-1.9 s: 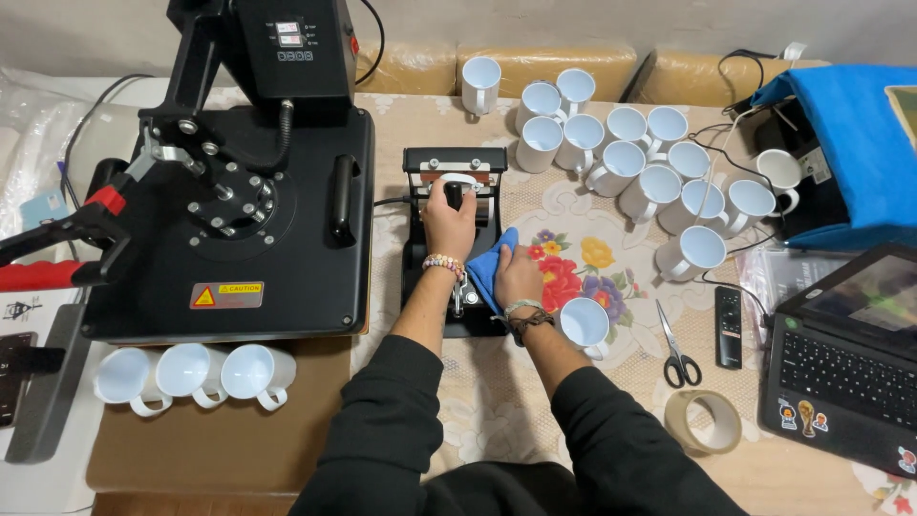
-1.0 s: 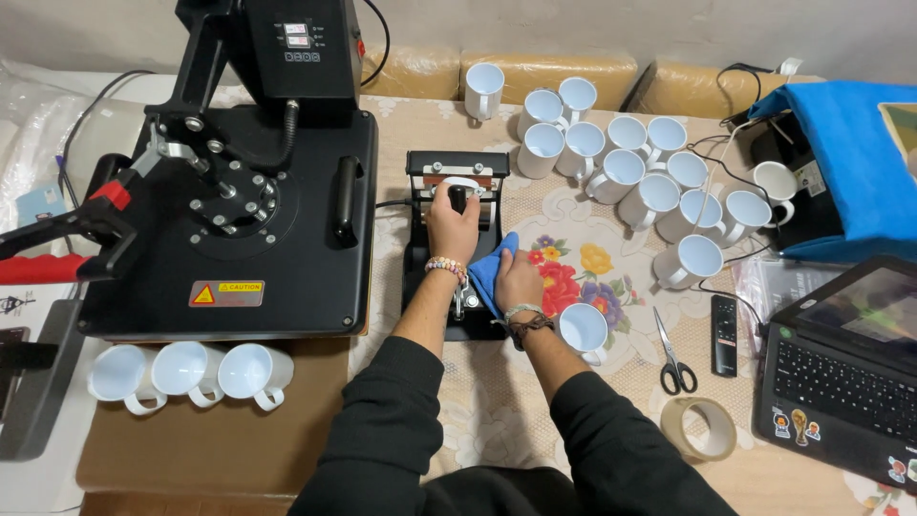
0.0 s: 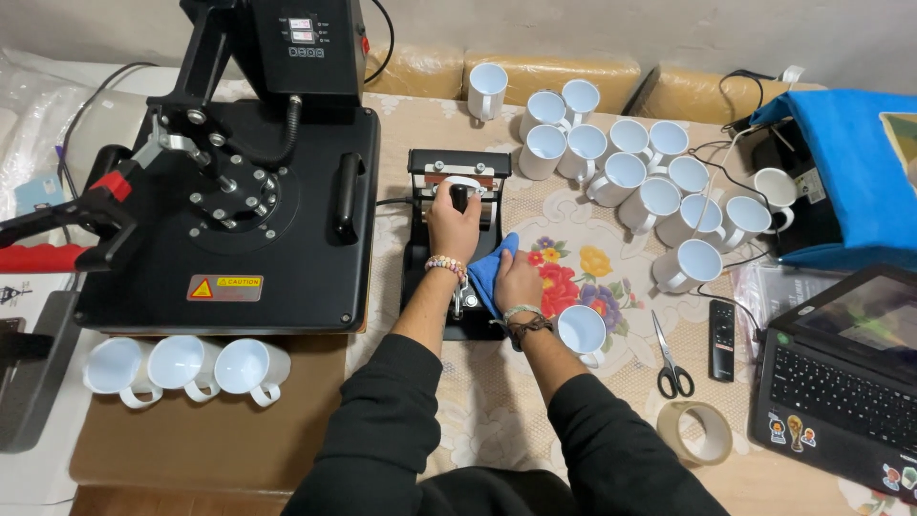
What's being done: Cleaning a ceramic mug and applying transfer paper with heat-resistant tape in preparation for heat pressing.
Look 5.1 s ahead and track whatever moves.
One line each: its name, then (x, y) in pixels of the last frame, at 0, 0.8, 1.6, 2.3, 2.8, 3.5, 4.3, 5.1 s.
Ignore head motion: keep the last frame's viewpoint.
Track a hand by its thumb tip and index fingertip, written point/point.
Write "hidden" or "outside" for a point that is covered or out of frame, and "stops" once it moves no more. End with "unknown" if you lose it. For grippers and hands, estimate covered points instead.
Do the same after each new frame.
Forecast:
left hand: (474, 196)/(463, 191) (473, 196)/(464, 193) (473, 196)/(464, 190) (474, 196)/(464, 190) (473, 196)/(464, 190) (476, 195)/(466, 189) (477, 200)/(469, 208) (478, 201)/(468, 209)

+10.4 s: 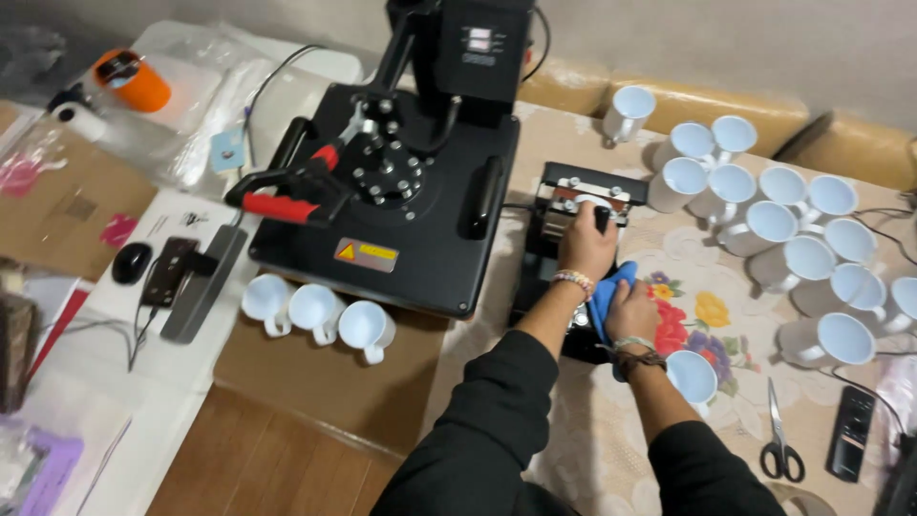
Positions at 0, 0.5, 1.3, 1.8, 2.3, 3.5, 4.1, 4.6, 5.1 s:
blue cloth: (609, 297) (602, 295) (625, 312) (727, 335) (701, 304) (612, 204) (777, 297) (824, 332) (535, 434)
mug press lever with black grip: (600, 219) (597, 215) (604, 213) (607, 265) (571, 384) (549, 360) (547, 363) (547, 366) (551, 355)
white ceramic mug: (592, 201) (592, 201) (592, 201) (592, 201) (592, 201) (579, 210) (732, 272) (796, 272) (494, 373)
brown protective sheet: hidden hidden hidden hidden hidden hidden (677, 258) (690, 275) (690, 275)
white paper sheet: hidden hidden hidden hidden hidden hidden (662, 295) (673, 233) (673, 233)
left hand: (610, 218)/(601, 214) (603, 216)/(595, 213) (610, 211)/(602, 205) (614, 252)/(601, 260) (578, 444)/(551, 432) (542, 390)/(551, 403) (532, 391)/(547, 397) (530, 396)/(544, 394) (475, 434)/(480, 418)
right hand: (623, 279)/(630, 289) (617, 274)/(623, 285) (649, 302)/(647, 311) (751, 322)/(722, 322) (725, 267)/(707, 264) (620, 218)/(613, 216) (786, 291)/(783, 267) (844, 307)/(853, 304) (533, 423)/(540, 401)

